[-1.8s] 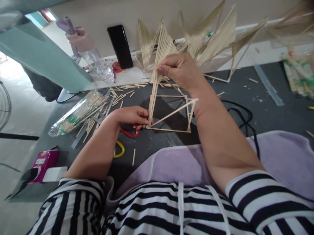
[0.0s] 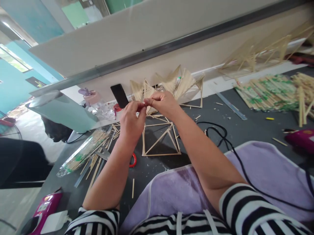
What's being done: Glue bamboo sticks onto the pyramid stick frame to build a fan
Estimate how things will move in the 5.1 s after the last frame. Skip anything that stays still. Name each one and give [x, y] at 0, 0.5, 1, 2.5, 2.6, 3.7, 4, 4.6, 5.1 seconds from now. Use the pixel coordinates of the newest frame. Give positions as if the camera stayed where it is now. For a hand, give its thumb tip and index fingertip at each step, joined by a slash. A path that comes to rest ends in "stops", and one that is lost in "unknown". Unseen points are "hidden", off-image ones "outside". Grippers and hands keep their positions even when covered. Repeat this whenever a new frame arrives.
single bamboo stick: hidden hidden [146, 115] hidden hidden [222, 179] [213, 171] [211, 171] [211, 174]
scissors with red and yellow handles: [118, 160] [118, 160] [118, 160] [130, 157] [167, 157] [242, 194] [240, 199] [239, 201] [234, 197]
left hand: [145, 108]/[145, 108] [135, 106]/[136, 108] [147, 120]/[145, 122] unknown

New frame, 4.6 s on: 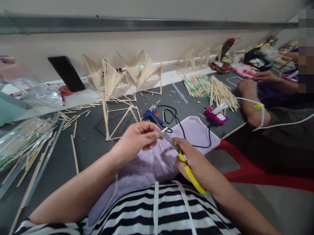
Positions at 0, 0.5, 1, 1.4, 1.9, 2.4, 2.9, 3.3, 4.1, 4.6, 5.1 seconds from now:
single bamboo stick: [161, 132] [161, 134] [140, 157] [131, 154] [53, 122] [65, 124] [80, 120] [79, 118] [89, 116] [90, 114] [91, 110]
scissors with red and yellow handles: [179, 151] [176, 150] [182, 148] [182, 143] [154, 163] [125, 166] [123, 162] stops
blue hot glue gun: [153, 116] [153, 116] [153, 116] [153, 116] [153, 116] [153, 116] [153, 116] [151, 116] [187, 87] [148, 129] [140, 140]
left hand: [164, 133]/[160, 134] [166, 135]/[160, 136] [165, 142]/[164, 145] [157, 133]/[154, 135] [27, 82]/[21, 85] [43, 87]/[44, 89] [87, 109]/[88, 98] [80, 106]/[85, 104] [92, 106]/[99, 101] [87, 102]/[89, 100] [87, 98]/[88, 97]
right hand: [180, 159]/[169, 143] [179, 158]/[168, 144] [181, 155]/[173, 146] [183, 151]/[176, 143] [162, 169]/[150, 161] [133, 171]/[126, 163] [93, 152]/[96, 159] [153, 121]/[151, 109] [183, 98]/[178, 87] [142, 144]/[144, 131] [132, 155]/[140, 137]

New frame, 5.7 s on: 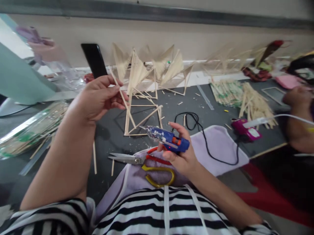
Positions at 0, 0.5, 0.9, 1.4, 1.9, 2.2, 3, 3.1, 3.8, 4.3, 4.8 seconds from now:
single bamboo stick: [123, 99] [127, 99] [126, 98] [129, 103] [130, 105] [130, 104] [130, 134] [131, 134] [132, 136] [130, 137] [115, 121]
blue hot glue gun: [168, 139] [171, 140] [172, 139] [171, 140] [171, 143] [173, 144] [186, 124] [184, 125] [182, 125] [180, 126] hidden
left hand: [122, 89]/[123, 85] [125, 88]/[124, 85] [126, 88]/[125, 87] [127, 91]/[127, 89] [128, 92]/[127, 90] [126, 92]/[128, 91] [142, 127]/[141, 128] [143, 127]/[142, 128] [144, 128]/[144, 129] [141, 130]/[140, 131] [122, 109]/[122, 109]
right hand: [164, 156]/[172, 126] [166, 154]/[172, 127] [165, 150]/[171, 130] [163, 151]/[170, 131] [161, 154]/[169, 135] [162, 156]/[170, 135] [173, 138]/[187, 117] [171, 138]/[185, 118] [170, 137]/[182, 119] [167, 139]/[180, 119] unknown

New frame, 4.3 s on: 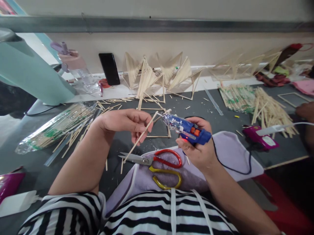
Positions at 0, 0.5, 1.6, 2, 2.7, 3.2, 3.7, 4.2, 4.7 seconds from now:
single bamboo stick: [140, 137] [127, 122] [136, 111] [143, 112] [137, 115] [146, 104] [147, 104] [147, 111] [147, 110]
blue hot glue gun: [187, 129] hidden [188, 116] [188, 116] [188, 116] [188, 116] [188, 116] hidden hidden
left hand: [151, 131]/[150, 132] [134, 111]/[134, 112] [141, 106]/[140, 106] [145, 110]/[143, 111] [142, 107]/[139, 109] [145, 106]/[143, 109] [146, 107]/[144, 111] [133, 121]/[133, 123] [134, 122]/[134, 123]

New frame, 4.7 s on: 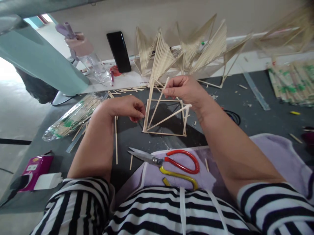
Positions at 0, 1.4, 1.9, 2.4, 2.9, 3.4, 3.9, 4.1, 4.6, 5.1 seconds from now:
single bamboo stick: [158, 103] [158, 105] [158, 107] [156, 107] [153, 107] [151, 107] stops
left hand: [143, 117]/[143, 119] [145, 118]/[145, 118] [147, 120]/[147, 120] [152, 113]/[146, 119] [151, 113]/[147, 118] [151, 113]/[146, 119] [151, 114]/[146, 119] [150, 115]/[146, 120] [150, 116]/[146, 121] [147, 120]/[147, 122]
right hand: [160, 93]/[165, 94] [159, 98]/[164, 98] [160, 100]/[163, 100] [157, 98]/[163, 101] [155, 98]/[159, 100] [153, 97]/[156, 100] [152, 96]/[156, 100] stops

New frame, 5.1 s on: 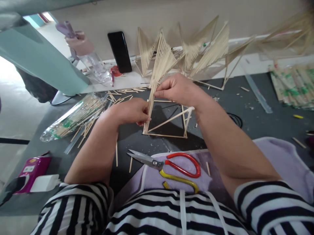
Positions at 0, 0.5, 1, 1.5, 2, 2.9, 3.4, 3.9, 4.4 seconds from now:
left hand: [148, 120]/[147, 122] [149, 120]/[146, 123] [149, 120]/[147, 123] [150, 120]/[147, 123] [149, 120]/[146, 124] [149, 120]/[149, 121] [147, 128]/[147, 127] [146, 127]/[146, 128] [157, 112]/[148, 116]
right hand: [154, 96]/[157, 97] [153, 93]/[156, 96] [156, 92]/[161, 84] [155, 97]/[159, 95] [154, 96]/[159, 96] unknown

